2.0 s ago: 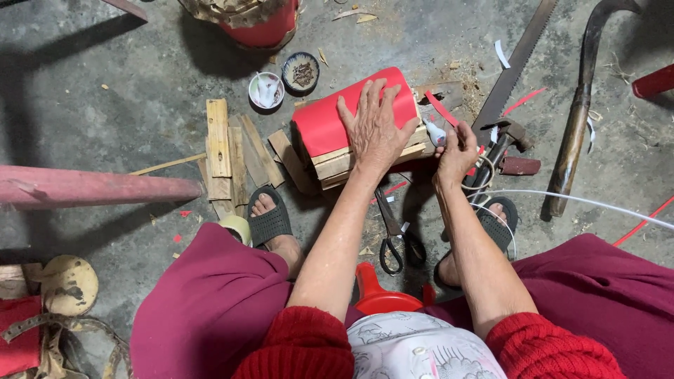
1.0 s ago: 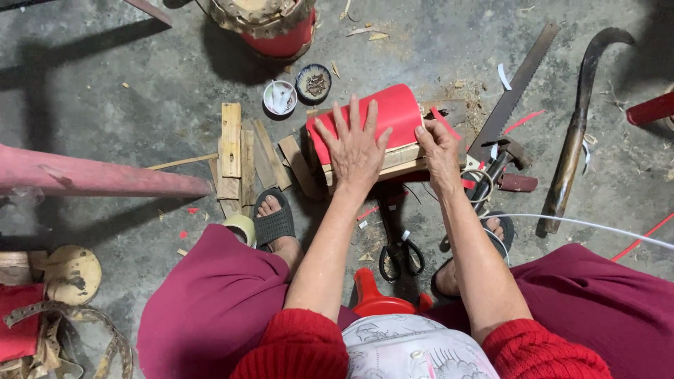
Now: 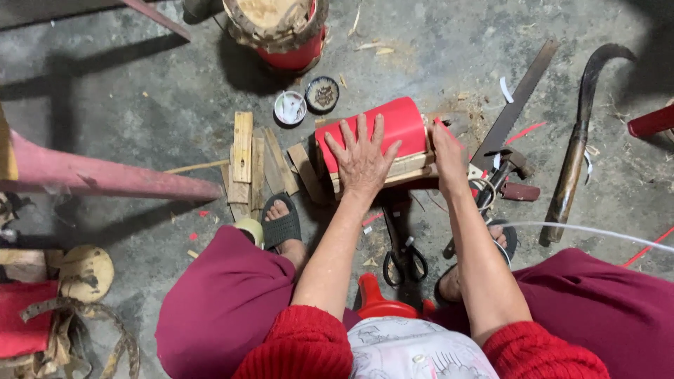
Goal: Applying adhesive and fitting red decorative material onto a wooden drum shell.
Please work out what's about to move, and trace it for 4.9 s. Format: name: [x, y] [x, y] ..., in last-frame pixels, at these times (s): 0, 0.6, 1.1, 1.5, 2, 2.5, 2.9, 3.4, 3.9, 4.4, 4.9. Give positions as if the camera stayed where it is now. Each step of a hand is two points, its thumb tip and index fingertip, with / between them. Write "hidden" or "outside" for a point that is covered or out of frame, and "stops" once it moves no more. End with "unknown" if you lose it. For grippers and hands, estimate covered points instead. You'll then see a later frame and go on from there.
left hand: [399, 142]/[378, 117] [384, 145]/[363, 121] [333, 140]/[304, 134] [324, 138]/[323, 147] [366, 157]/[319, 155] [340, 147]/[317, 153] [330, 153]/[325, 155] [331, 141]/[326, 134] [400, 134]/[392, 101] [420, 122]/[412, 104] [421, 138]/[411, 104]
right hand: [435, 126]/[421, 126] [418, 129]/[421, 148] [418, 139]/[413, 137] [414, 137]/[408, 141] [415, 139]/[410, 139] [414, 144]/[408, 139] [415, 169]/[415, 161] [408, 176]/[412, 172] [410, 173]/[413, 167] [412, 168]/[412, 161] [415, 164]/[416, 160]

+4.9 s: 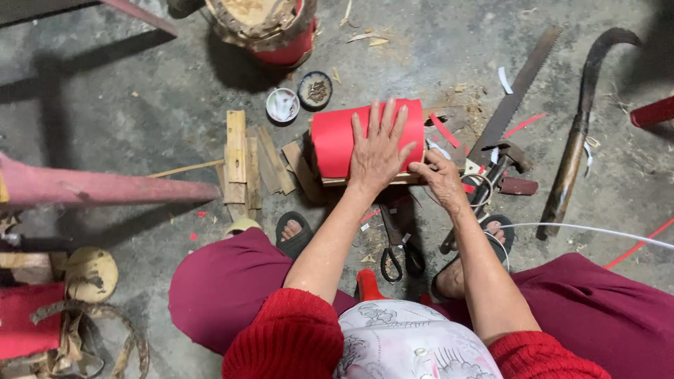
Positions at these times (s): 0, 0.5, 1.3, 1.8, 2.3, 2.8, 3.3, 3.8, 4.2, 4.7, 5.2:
left hand: [417, 142]/[406, 108] [354, 148]/[311, 127] [348, 130]/[328, 136] [403, 141]/[400, 113] [405, 135]/[401, 108] [303, 134]/[289, 119] [325, 136]/[326, 133] [369, 130]/[354, 113] [370, 130]/[355, 114] [366, 133]/[364, 115] [365, 129]/[365, 117]
right hand: [412, 164]/[413, 160] [407, 156]/[408, 153] [411, 138]/[417, 156] [402, 132]/[412, 154] [405, 118]/[403, 137] [413, 109]/[411, 123] [404, 111]/[407, 118] [414, 117]/[413, 126] [447, 107]/[435, 113] [370, 143]/[378, 118] [383, 142]/[395, 118]

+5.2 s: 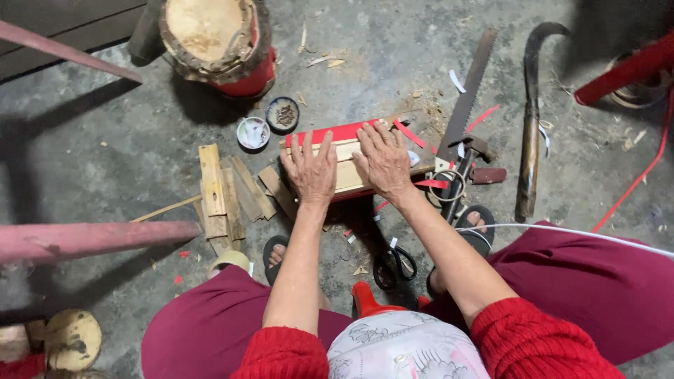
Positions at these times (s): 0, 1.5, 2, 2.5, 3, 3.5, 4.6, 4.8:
wooden drum shell with red covering: [341, 161] [350, 159] [346, 165] [347, 164] [347, 163] [346, 170] [325, 144] [330, 144]
left hand: [332, 145]/[330, 134] [313, 151]/[279, 138] [282, 142]/[282, 144] [292, 139]/[288, 141] [295, 144]/[291, 147] [295, 162]/[293, 162] [363, 162]/[364, 141] [368, 165]/[368, 144]
right hand: [351, 155]/[358, 131] [379, 164]/[406, 137] [375, 158]/[378, 154] [375, 164]/[375, 162] [376, 165]/[378, 160] [383, 143]/[385, 147] [379, 149]/[375, 147] [380, 146]/[380, 148]

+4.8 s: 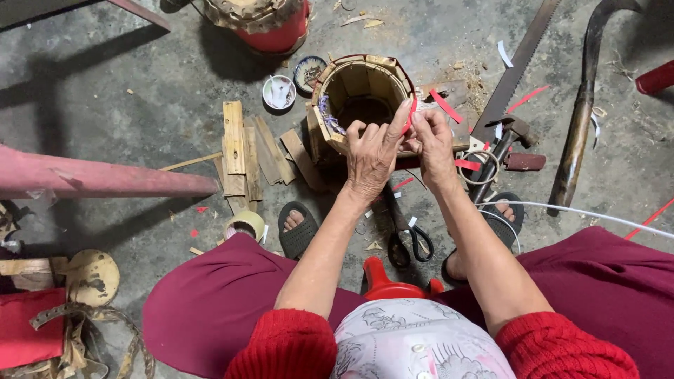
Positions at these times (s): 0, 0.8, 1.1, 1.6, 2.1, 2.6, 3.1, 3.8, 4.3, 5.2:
small white glue bottle: [447, 131] [447, 131] [447, 131] [447, 131] [447, 131] [447, 131] [447, 131] [443, 121] [468, 74] [423, 100]
left hand: [402, 132]/[407, 106] [399, 132]/[398, 96] [398, 132]/[399, 97] [399, 128]/[400, 95] [399, 130]/[400, 96] [404, 133]/[401, 95] [405, 138]/[382, 125] [399, 137]/[388, 135] [401, 136]/[392, 130] [396, 137]/[398, 139]
right hand: [416, 114]/[415, 117] [401, 124]/[418, 114] [402, 121]/[416, 112] [405, 115]/[417, 110] [406, 113]/[417, 109] [445, 106]/[427, 109] [472, 128]/[474, 126] [441, 132]/[453, 129] [470, 85]/[476, 82] [421, 107]/[431, 108]

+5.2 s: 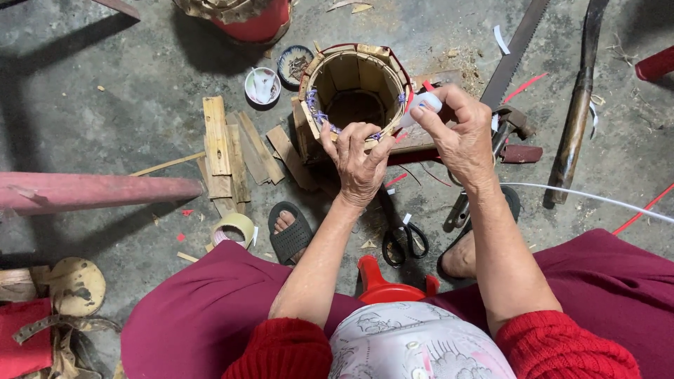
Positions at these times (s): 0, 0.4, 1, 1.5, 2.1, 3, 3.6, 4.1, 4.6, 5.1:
small white glue bottle: [420, 109] [421, 111] [414, 114] [412, 116] [414, 116] [406, 108] [445, 114] [442, 124] stops
left hand: [389, 137]/[392, 140] [389, 136]/[389, 139] [384, 136]/[384, 140] [388, 136]/[384, 141] [390, 137]/[390, 142] [387, 134]/[389, 137] [394, 135]/[385, 132] [395, 137]/[381, 134] [394, 136]/[379, 129] [390, 136]/[392, 133]
right hand: [416, 107]/[427, 107] [413, 111]/[427, 112] [404, 113]/[420, 115] [401, 115]/[418, 117] [405, 117]/[421, 116] [406, 107]/[414, 108] [460, 115]/[456, 120] [443, 106]/[461, 100] [396, 120]/[410, 103] [395, 119]/[411, 104]

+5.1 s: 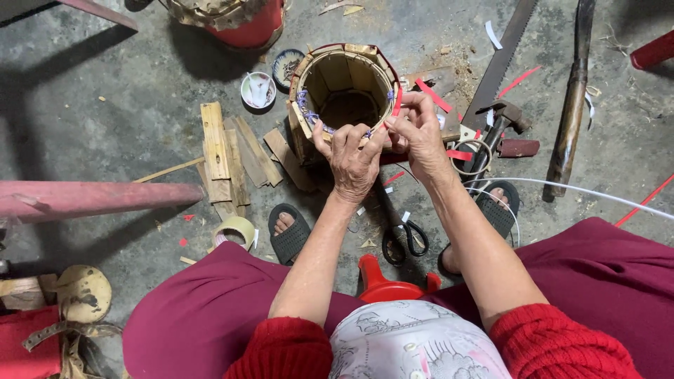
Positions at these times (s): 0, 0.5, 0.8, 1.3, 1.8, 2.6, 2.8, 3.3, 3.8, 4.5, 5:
left hand: [381, 135]/[383, 131] [384, 128]/[377, 137] [385, 128]/[377, 139] [387, 128]/[376, 140] [382, 123]/[371, 121] [384, 123]/[377, 127] [385, 123]/[377, 128] [386, 125]/[379, 130] [377, 118]/[377, 128] [372, 118]/[371, 117] [313, 88]/[300, 63]
right hand: [387, 119]/[402, 103] [390, 97]/[402, 84] [395, 88]/[403, 77] [387, 113]/[403, 75] [385, 111]/[407, 74] [411, 108]/[408, 100] [390, 110]/[396, 95] [387, 112]/[399, 77] [389, 110]/[399, 77] [390, 113]/[403, 82] [395, 108]/[403, 83]

